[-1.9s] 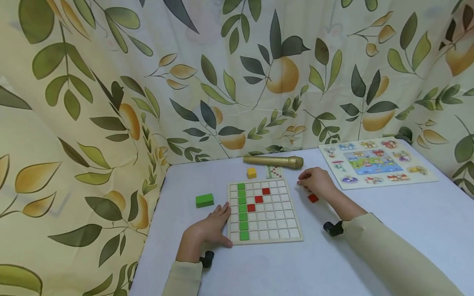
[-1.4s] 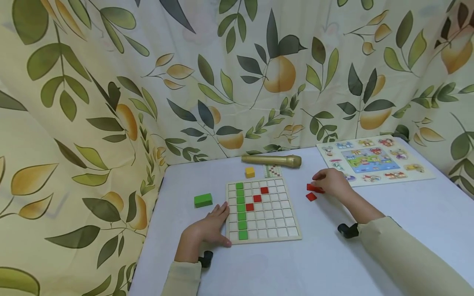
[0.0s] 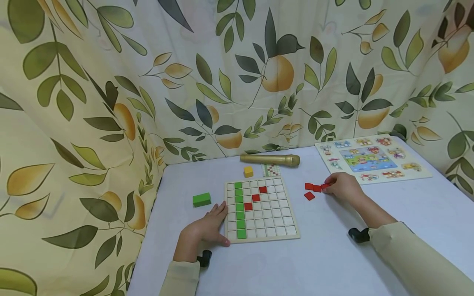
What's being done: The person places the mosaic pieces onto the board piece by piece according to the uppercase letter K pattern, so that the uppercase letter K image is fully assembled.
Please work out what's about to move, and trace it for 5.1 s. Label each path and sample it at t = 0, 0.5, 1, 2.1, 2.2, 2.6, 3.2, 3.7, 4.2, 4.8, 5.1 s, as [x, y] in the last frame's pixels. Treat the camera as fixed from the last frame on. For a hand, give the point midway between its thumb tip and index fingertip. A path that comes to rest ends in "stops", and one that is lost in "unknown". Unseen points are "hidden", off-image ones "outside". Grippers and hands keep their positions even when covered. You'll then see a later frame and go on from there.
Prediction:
red square mosaic tile: [324, 187] [324, 184] [310, 181] [277, 178] [274, 179] [271, 180] stops
right hand: [331, 188] [332, 185] [318, 179] [285, 176] [283, 176] [279, 178] [277, 179] [278, 180] [289, 173] [310, 176] [317, 179]

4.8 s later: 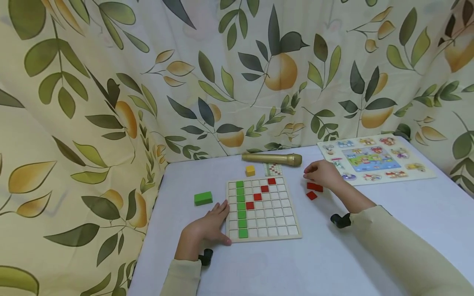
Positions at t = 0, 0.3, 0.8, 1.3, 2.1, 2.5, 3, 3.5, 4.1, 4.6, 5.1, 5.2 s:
red square mosaic tile: [318, 188] [318, 188] [319, 187] [319, 187] [313, 188] [302, 192] [287, 197] [274, 204] [264, 208] [260, 212] stops
right hand: [312, 175] [319, 179] [325, 186] [325, 188] [320, 186] [309, 190] [296, 195] [283, 201] [273, 205] [268, 210] stops

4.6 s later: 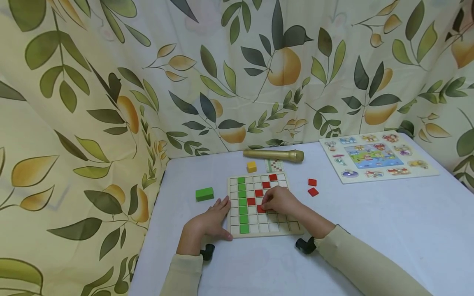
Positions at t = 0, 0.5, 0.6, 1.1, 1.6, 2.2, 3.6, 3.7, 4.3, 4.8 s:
red square mosaic tile: [313, 192] [313, 192] [313, 192] [313, 192] [313, 192] [313, 193] [311, 193] [310, 193] [296, 200] [284, 207]
right hand: [270, 206] [270, 207] [270, 207] [275, 201] [295, 192] [315, 189] [320, 191] [319, 191] [305, 198] [293, 205]

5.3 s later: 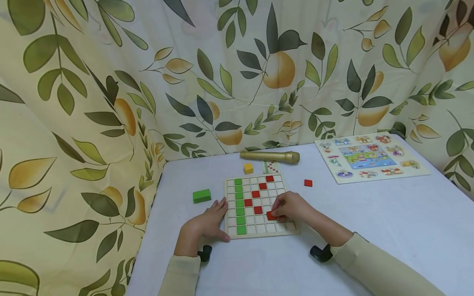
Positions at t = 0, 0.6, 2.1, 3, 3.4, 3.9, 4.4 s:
right hand: [281, 212] [278, 216] [292, 197] [316, 181] stops

